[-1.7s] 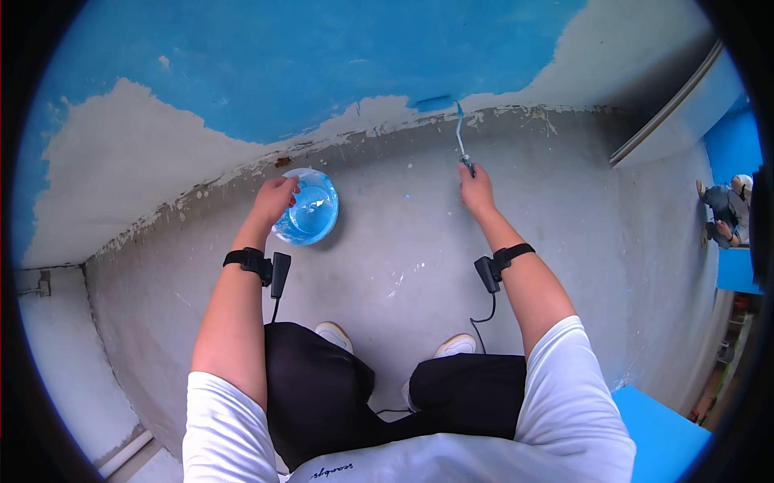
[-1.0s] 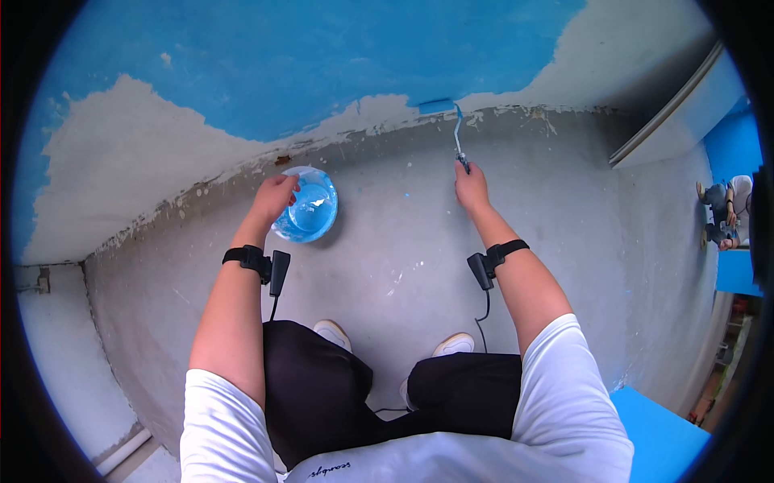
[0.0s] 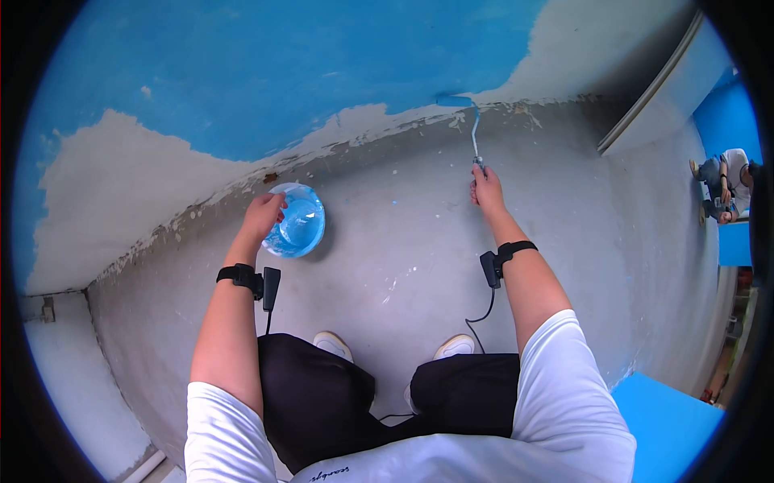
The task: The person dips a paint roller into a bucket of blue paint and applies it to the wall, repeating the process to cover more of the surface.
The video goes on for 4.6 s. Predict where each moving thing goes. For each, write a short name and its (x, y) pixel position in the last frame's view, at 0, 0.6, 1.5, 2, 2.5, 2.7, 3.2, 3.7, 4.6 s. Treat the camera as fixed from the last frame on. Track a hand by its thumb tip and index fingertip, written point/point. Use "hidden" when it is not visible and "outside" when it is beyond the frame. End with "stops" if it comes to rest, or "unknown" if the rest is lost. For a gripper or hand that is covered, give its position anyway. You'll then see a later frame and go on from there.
small paint roller: (474, 129) (458, 135) (454, 139) (432, 137) (440, 138) (432, 141) (453, 126) (465, 125) (438, 129)
right hand: (473, 166)/(471, 175) (464, 161)/(457, 174) (446, 152)/(438, 167) (419, 173)/(417, 183) (422, 163)/(420, 173) (421, 175)/(421, 190) (459, 172)/(464, 171) (464, 169)/(469, 168) (438, 168)/(442, 174)

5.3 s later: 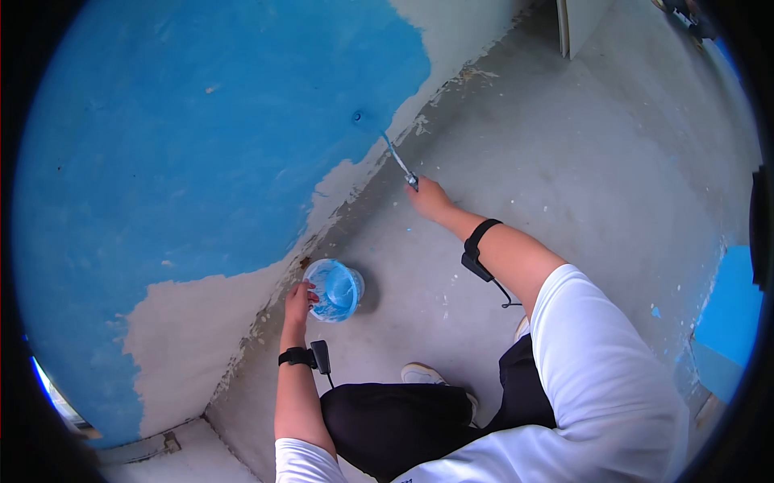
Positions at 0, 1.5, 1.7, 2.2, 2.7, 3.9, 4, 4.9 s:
small paint roller: (393, 149) (395, 75) (386, 79) (410, 119) (359, 99) (374, 77) (358, 69) (404, 108)
right hand: (407, 183)/(417, 186) (425, 118)/(433, 111) (418, 124)/(429, 116) (441, 153)/(452, 147) (402, 135)/(411, 123) (406, 126)/(415, 121) (390, 119)/(399, 114) (439, 143)/(449, 141)

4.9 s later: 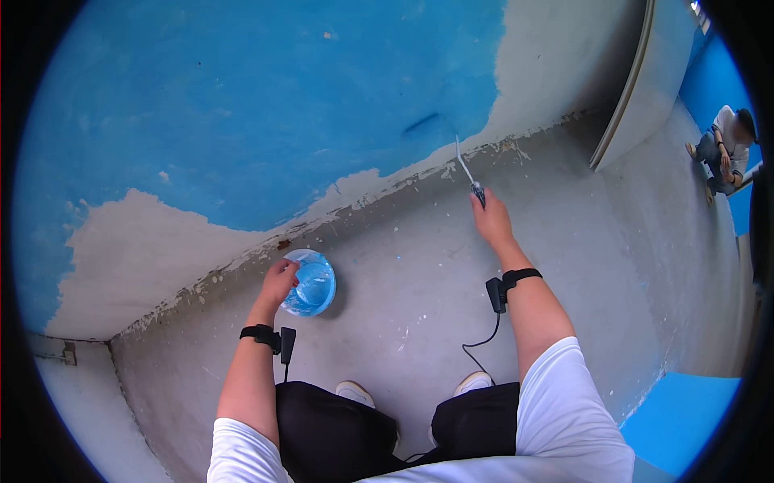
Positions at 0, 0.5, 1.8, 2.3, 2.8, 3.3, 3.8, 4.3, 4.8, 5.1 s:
small paint roller: (458, 152) (463, 134) (497, 100) (470, 154) (488, 148) (444, 179) (484, 152) (441, 182) (493, 212) (559, 261)
left hand: (297, 263)/(297, 269) (298, 262)/(298, 268) (297, 266)/(299, 270) (296, 265)/(299, 270) (293, 266)/(297, 271) (295, 264)/(298, 270) (291, 269)/(296, 275) (303, 273)/(306, 289) (296, 284)/(292, 296) (292, 286)/(292, 294)
right hand: (474, 196)/(481, 197) (465, 182)/(468, 186) (492, 149)/(489, 149) (481, 193)/(483, 189) (484, 173)/(473, 178) (459, 210)/(458, 213) (482, 175)/(472, 178) (455, 209)/(450, 215) (518, 233)/(519, 236) (574, 286)/(574, 290)

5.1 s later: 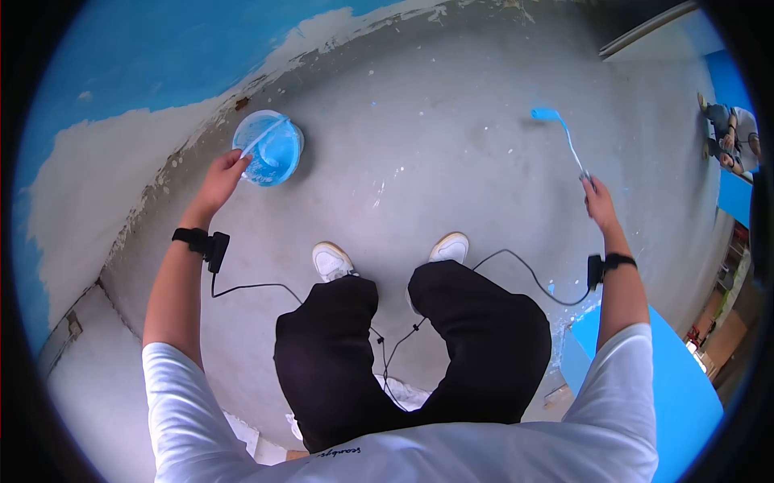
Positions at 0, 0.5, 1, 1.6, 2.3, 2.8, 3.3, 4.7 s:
small paint roller: (570, 144) (590, 246) (606, 272) hidden hidden hidden hidden hidden
plastic bucket of blue paint: (267, 149) (232, 190) (177, 273) hidden hidden hidden hidden hidden
left hand: (249, 156)/(251, 164) (225, 206)/(223, 215) (158, 277)/(165, 283) unknown
right hand: (583, 178)/(580, 181) (589, 281)/(586, 280) (614, 345)/(622, 328) unknown

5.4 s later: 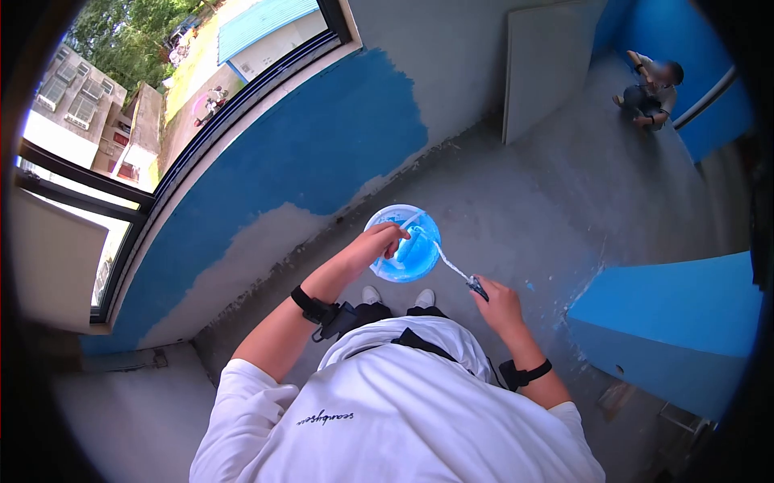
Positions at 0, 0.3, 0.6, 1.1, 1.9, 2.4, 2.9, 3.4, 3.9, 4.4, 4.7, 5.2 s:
small paint roller: (441, 256) (440, 259) (437, 258) (440, 258) (438, 257) (434, 258) (431, 255) (432, 254) (418, 249) (392, 238) (379, 227) (379, 228)
plastic bucket of blue paint: (403, 243) (401, 246) (398, 245) (398, 245) (397, 244) (396, 241) (392, 240) (389, 239) (378, 234) (359, 233) (359, 233) (365, 232)
left hand: (398, 231)/(409, 240) (397, 231)/(406, 241) (396, 232)/(405, 241) (393, 232)/(403, 241) (393, 233)/(404, 241) (393, 233)/(402, 241) (389, 230)/(398, 239) (385, 231)/(393, 240) (375, 228)/(383, 236) (370, 242)/(370, 247) (367, 240)/(367, 244) (368, 235)/(366, 239)
right hand: (474, 293)/(478, 278) (471, 294)/(474, 279) (471, 295)/(473, 279) (469, 296)/(473, 280) (469, 293)/(473, 278) (466, 290)/(468, 274) (465, 288)/(467, 272) (462, 286)/(464, 271) (456, 277)/(461, 266) (426, 245)/(431, 236) (404, 223)/(405, 217) (395, 222)/(394, 218)

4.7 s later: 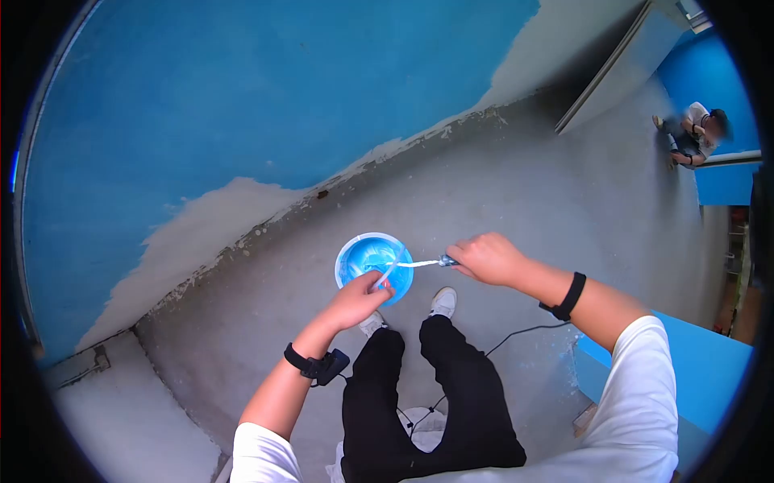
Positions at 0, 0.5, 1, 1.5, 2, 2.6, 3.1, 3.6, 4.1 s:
small paint roller: (411, 264) (388, 233) (384, 222) (386, 219) (380, 221) (383, 221) (381, 223) (379, 226) (389, 217)
plastic bucket of blue paint: (374, 269) (365, 238) (362, 226) (360, 223) (354, 230) stops
left hand: (390, 290)/(384, 288) (371, 245)/(364, 248) (369, 230)/(359, 237) (361, 220)/(355, 229) (346, 227)/(346, 235) (335, 219)/(338, 224) stops
right hand: (459, 267)/(463, 256) (414, 229)/(413, 223) (409, 222)/(414, 214) (411, 221)/(419, 215) (405, 225)/(413, 220) (406, 224)/(415, 220) (404, 225)/(412, 221) (404, 227)/(410, 221) (419, 219)/(425, 213)

